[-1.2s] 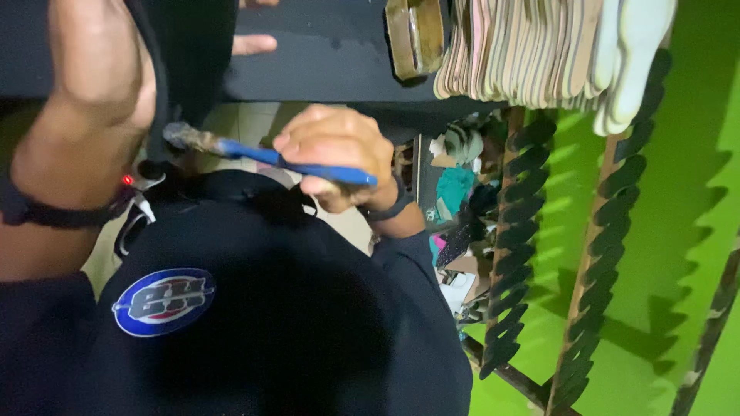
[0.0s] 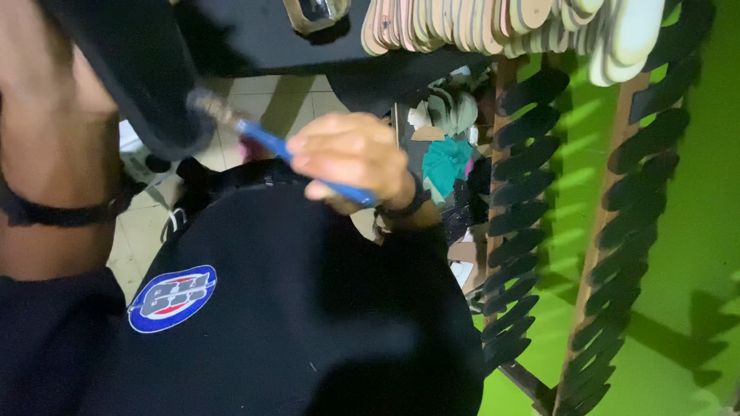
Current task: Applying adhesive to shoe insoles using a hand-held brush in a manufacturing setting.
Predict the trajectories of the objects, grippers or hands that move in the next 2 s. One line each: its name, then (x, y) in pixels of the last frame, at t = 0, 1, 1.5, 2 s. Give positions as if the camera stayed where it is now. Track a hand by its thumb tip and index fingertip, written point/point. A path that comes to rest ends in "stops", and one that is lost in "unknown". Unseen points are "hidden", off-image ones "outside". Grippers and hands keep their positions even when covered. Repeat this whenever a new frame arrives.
blue-handled glue brush: (281, 147) (247, 172) (247, 172) (400, 25)
black shoe insole: (136, 60) (115, 47) (112, 66) (109, 87)
left hand: (68, 80)/(123, 87) outside/(41, 79) unknown
right hand: (302, 201)/(304, 168) (275, 221)/(273, 188) (271, 208)/(268, 179) (409, 45)/(414, 29)

